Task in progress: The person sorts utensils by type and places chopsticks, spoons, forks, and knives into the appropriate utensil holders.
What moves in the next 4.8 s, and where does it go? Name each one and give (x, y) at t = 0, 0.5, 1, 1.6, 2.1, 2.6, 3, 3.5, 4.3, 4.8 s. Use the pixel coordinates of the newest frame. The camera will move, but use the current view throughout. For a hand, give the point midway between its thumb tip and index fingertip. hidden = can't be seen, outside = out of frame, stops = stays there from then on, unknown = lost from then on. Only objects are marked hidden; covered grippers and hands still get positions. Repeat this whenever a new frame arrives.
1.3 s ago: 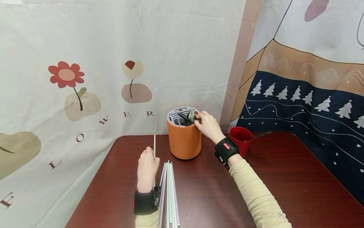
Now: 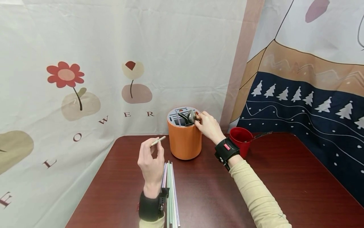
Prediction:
pale green straw: (158, 141) (162, 139) (168, 115) (182, 119) stops
left hand: (158, 141) (161, 140) (170, 116) (175, 119) (176, 131) (170, 158) (164, 178) (160, 182) (161, 183) (159, 180)

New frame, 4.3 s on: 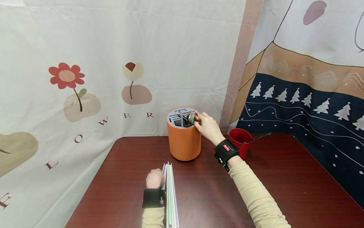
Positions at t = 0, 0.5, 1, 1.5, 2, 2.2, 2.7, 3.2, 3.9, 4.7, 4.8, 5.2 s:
light blue straw: hidden (158, 181) (156, 171) (155, 160) (153, 143) (152, 138) (152, 142) (157, 143) (167, 119) (173, 118) stops
left hand: (161, 183) (159, 180) (157, 169) (154, 158) (154, 148) (153, 146) (153, 142) (159, 141) (170, 121) (177, 122) (177, 122) (177, 133)

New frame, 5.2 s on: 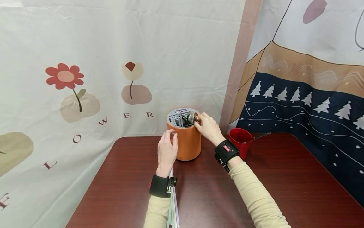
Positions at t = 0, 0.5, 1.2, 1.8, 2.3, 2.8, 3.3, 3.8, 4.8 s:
lavender straw: hidden hidden hidden hidden hidden (160, 183) (159, 173) (161, 161) (158, 139)
left hand: (176, 133) (171, 147) (162, 173) (164, 175) (165, 176) (161, 170) (161, 163) (161, 154) (159, 140)

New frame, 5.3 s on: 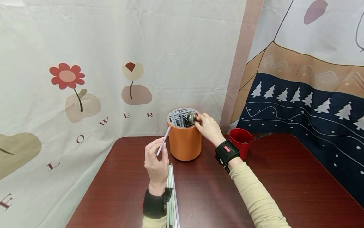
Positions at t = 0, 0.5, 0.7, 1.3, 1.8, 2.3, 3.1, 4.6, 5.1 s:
lavender straw: (163, 141) (168, 134) (167, 124) (172, 115) stops
left hand: (162, 143) (168, 134) (169, 123) (174, 116) (176, 126) (171, 148) (161, 172) (166, 179) (165, 178)

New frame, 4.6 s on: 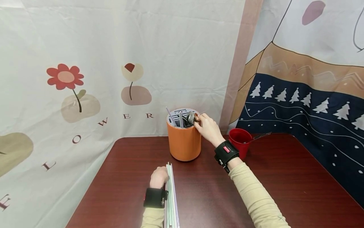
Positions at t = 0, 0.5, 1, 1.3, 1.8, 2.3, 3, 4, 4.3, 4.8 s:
pink straw: hidden (164, 195) (161, 194) (161, 194) (157, 185) (156, 169) (157, 146) (159, 145) (162, 145) (165, 139)
left hand: (166, 179) (165, 178) (162, 179) (161, 180) (159, 173) (156, 163) (157, 148) (159, 145) (162, 146) (164, 140)

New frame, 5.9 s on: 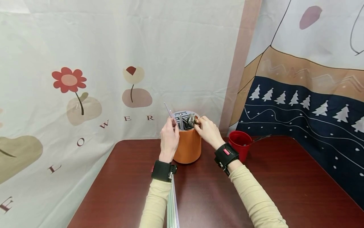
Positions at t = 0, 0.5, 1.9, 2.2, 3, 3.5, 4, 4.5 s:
pale yellow-green straw: hidden hidden hidden hidden (169, 196) (167, 196) (164, 195) (161, 181)
left hand: (177, 122) (177, 127) (166, 169) (163, 176) (167, 184) (166, 185) (164, 185) (162, 174)

